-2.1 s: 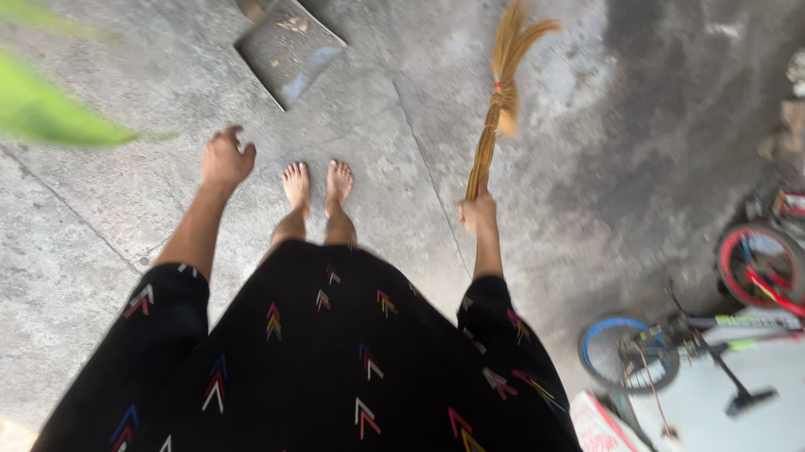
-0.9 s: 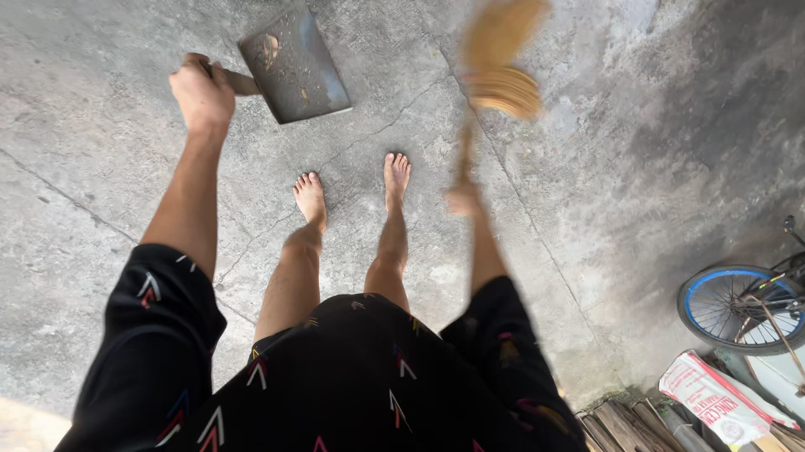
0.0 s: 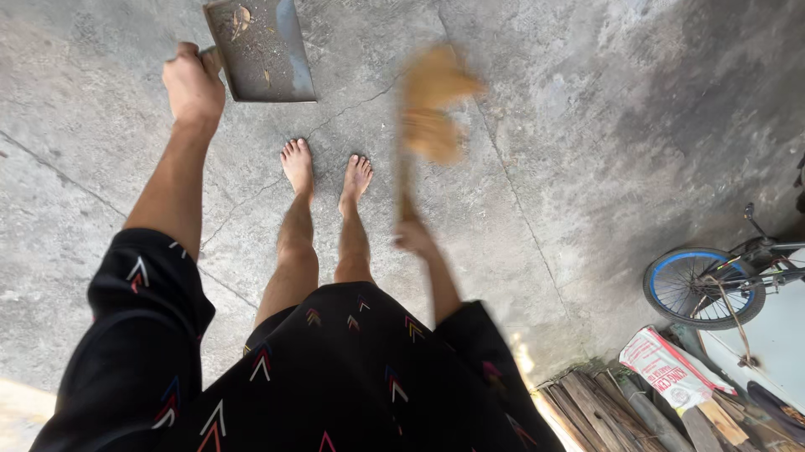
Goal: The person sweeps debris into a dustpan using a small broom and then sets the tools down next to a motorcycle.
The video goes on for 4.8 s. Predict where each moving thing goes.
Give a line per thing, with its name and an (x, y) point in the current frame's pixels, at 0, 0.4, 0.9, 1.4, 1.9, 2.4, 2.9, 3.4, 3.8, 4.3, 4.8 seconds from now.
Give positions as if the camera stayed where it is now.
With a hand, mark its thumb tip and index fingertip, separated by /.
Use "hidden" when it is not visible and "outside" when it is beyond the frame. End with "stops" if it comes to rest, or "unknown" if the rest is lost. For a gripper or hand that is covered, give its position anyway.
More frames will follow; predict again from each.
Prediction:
straw hand broom: (409, 126) (372, 103) outside (396, 99) (354, 134) (462, 151) (300, 110) (511, 108) (307, 82) (464, 102) (267, 110)
metal dustpan with long handle: (260, 53) (251, 55) (187, 47) (198, 45) (202, 71) (240, 73) (230, 76) (237, 73) (239, 69) (243, 66) (220, 71)
left hand: (202, 57)/(199, 57) (142, 95)/(137, 91) (103, 72)/(100, 78) (112, 73)/(96, 67) (154, 96)/(145, 79) (196, 99)/(185, 87) (221, 111)/(206, 94) (212, 105)/(200, 85) (215, 106)/(202, 83) (221, 105)/(209, 86) (226, 109)/(208, 88)
right hand: (387, 239)/(387, 237) (435, 274)/(436, 219) (365, 131)/(365, 99) (445, 309)/(455, 253) (362, 248)/(368, 223) (484, 314)/(499, 270) (351, 235)/(354, 207) (524, 263)/(541, 216) (351, 212)/(353, 189) (490, 290)/(506, 236) (334, 234)/(340, 199)

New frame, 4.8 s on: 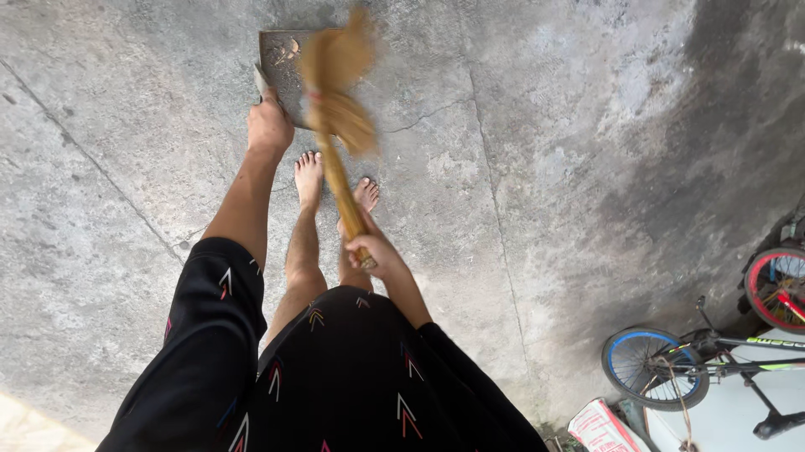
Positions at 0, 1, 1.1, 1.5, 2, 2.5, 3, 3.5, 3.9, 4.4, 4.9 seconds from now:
straw hand broom: (320, 119) (307, 108) (308, 103) (531, 170) (318, 109) (553, 165) (325, 109) (533, 264) (462, 183) (616, 302) (672, 331)
metal dustpan with long handle: (284, 75) (281, 71) (292, 79) (297, 73) (290, 74) (304, 75) (293, 77) (353, 94) (439, 133) (542, 205) (665, 217)
left hand: (279, 110)/(267, 88) (276, 107)/(268, 86) (272, 104)/(265, 84) (274, 101)/(263, 78) (275, 108)/(267, 83) (275, 108)/(266, 83) (273, 109)/(266, 89) (296, 102)/(293, 86) (403, 133)/(402, 125) (530, 174)/(528, 162) (670, 179)/(670, 170)
right hand: (356, 248)/(364, 216) (355, 244)/(358, 208) (375, 265)/(377, 225) (504, 287)/(522, 252) (370, 250)/(371, 214) (514, 275)/(534, 246) (370, 255)/(375, 215) (483, 348)/(500, 326) (428, 279)/(434, 257) (550, 393)/(558, 362) (622, 374)/(619, 362)

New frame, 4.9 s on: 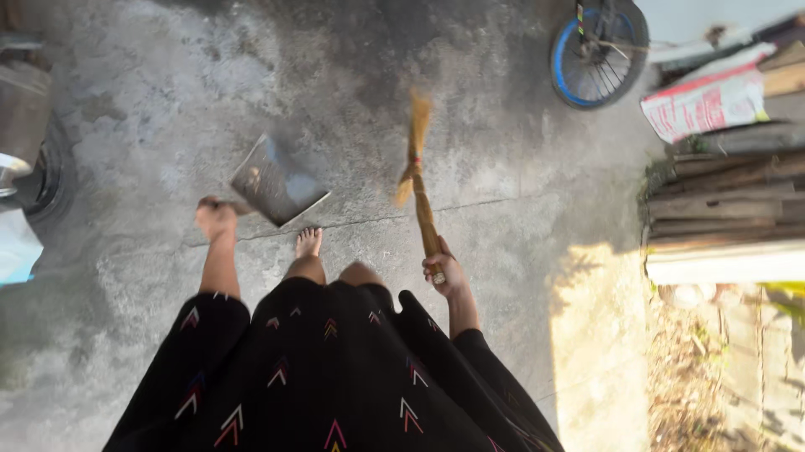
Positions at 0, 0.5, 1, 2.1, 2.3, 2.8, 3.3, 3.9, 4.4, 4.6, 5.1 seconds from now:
straw hand broom: (418, 180) (394, 52) outside outside outside outside outside outside outside (75, 33) outside
metal dustpan with long handle: (278, 183) (239, 61) (115, 8) (63, 2) (70, 11) outside (67, 12) (67, 18) (94, 116) (99, 142) (87, 157)
left hand: (220, 199)/(215, 192) (187, 98)/(180, 97) (116, 60)/(111, 66) (91, 47)/(86, 51) (94, 42)/(88, 48) (88, 33)/(83, 41) (88, 30)/(83, 40) (114, 82)/(111, 91) (128, 165)/(123, 171) (126, 181)/(120, 186) (136, 211)/(132, 216)
right hand: (429, 262)/(439, 237) (431, 105)/(433, 90) outside outside outside outside outside outside outside (164, 12)/(149, 16) outside

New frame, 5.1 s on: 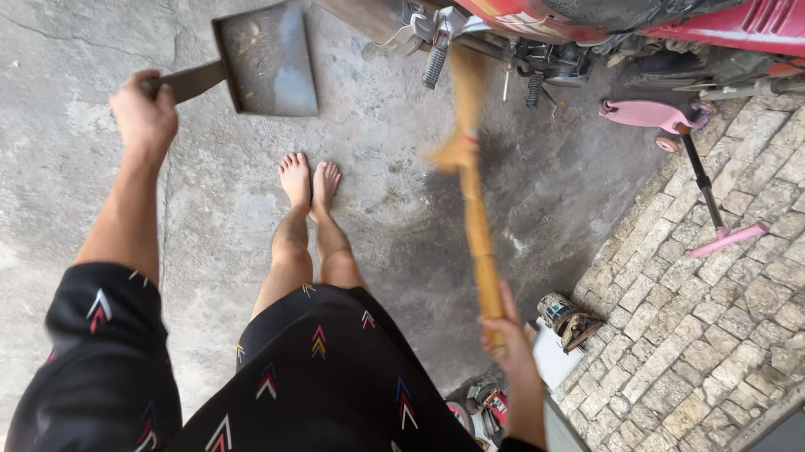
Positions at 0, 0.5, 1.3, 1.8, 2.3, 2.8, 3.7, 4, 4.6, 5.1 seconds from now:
straw hand broom: (469, 163) (332, 107) (465, 164) (512, 205) (567, 260) (563, 281) (607, 308) (552, 420) (581, 365) (551, 429)
metal dustpan with long handle: (267, 62) (202, 75) (281, 76) (432, 136) (501, 172) (534, 200) (592, 255) (592, 293) (588, 337) (608, 340)
left hand: (164, 90)/(160, 77) (128, 88)/(120, 78) (213, 92)/(208, 82) (368, 140)/(365, 129) (468, 162)/(463, 153) (519, 181)/(516, 173) (598, 233)/(598, 228) (614, 268)/(615, 264) (610, 319)/(609, 316) (634, 322)/(633, 320)
right hand: (482, 318)/(496, 278) (322, 223)/(335, 189) (401, 241)/(411, 230) (490, 344)/(496, 313) (510, 295)/(508, 297) (512, 382)/(516, 359) (561, 358)/(556, 344) (524, 433)/(515, 430) (554, 383)/(545, 371) (539, 433)/(532, 430)

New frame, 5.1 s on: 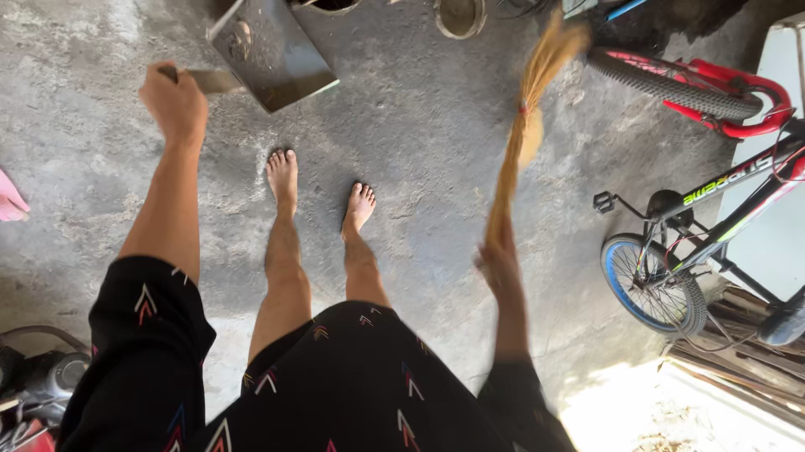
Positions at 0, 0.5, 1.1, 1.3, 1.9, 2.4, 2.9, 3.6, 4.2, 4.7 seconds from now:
straw hand broom: (519, 126) (294, 83) (343, 74) (294, 68) (599, 141) (526, 117) (555, 96) (570, 92) (515, 91) (481, 78)
metal dustpan with long handle: (272, 53) (248, 52) (246, 24) (248, 20) (361, 72) (440, 79) (452, 74) (427, 78) (399, 72) (401, 60)
small round dirty container: (460, 14) (460, 14) (460, 14) (460, 14) (460, 14) (460, 28) (427, 43) (387, 61) (369, 57) (367, 47)
left hand: (180, 72)/(180, 65) (201, 31)/(196, 27) (204, 41)/(204, 40) (220, 40)/(216, 30) (283, 116)/(279, 106) (380, 110)/(375, 102) (396, 107)/(390, 99) (365, 113)/(360, 104) (358, 105)/(353, 97) (345, 97)/(343, 90)
right hand: (484, 244)/(500, 214) (370, 256)/(369, 213) (341, 187)/(354, 158) (331, 211)/(336, 172) (555, 220)/(570, 198) (551, 251)/(548, 214) (525, 202)/(534, 168) (551, 211)/(561, 180) (519, 231)/(527, 189) (460, 190)/(464, 154)

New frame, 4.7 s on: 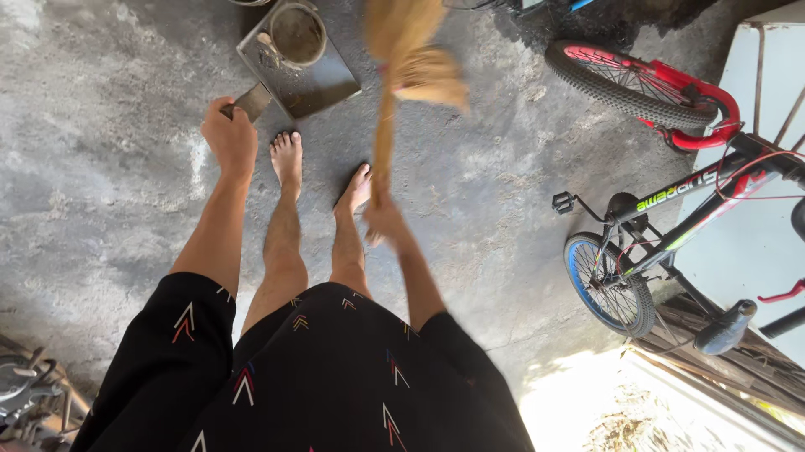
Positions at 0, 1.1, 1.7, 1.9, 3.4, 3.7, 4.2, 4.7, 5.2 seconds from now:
straw hand broom: (387, 88) (461, 113) (421, 133) (497, 162) (549, 81) (457, 84) (537, 85) (472, 136) (414, 105)
metal dustpan with long handle: (299, 65) (299, 51) (316, 43) (320, 44) (361, 75) stops
small round dirty container: (297, 34) (297, 37) (286, 28) (295, 32) (332, 55) (336, 55) (338, 59) (332, 68) (328, 62)
tangled dark cord: (470, 5) (470, 5) (470, 5) (470, 5) (470, 5) (470, 5) (470, 5) (410, 71) (374, 85)
left hand: (235, 109)/(234, 100) (251, 83)/(245, 72) (251, 86)/(246, 76) (250, 95)/(248, 85) (316, 107)/(312, 102) (322, 105)/(317, 98) (335, 108)/(330, 101) (327, 102)/(322, 95) (325, 98)/(319, 89)
right hand: (366, 210)/(375, 168) (448, 287)/(469, 248) (468, 322)/(472, 279) (510, 351)/(518, 305) (490, 182)/(525, 142) (444, 251)/(457, 212) (479, 226)/(506, 188) (463, 321)/(477, 273) (408, 226)/(413, 194)

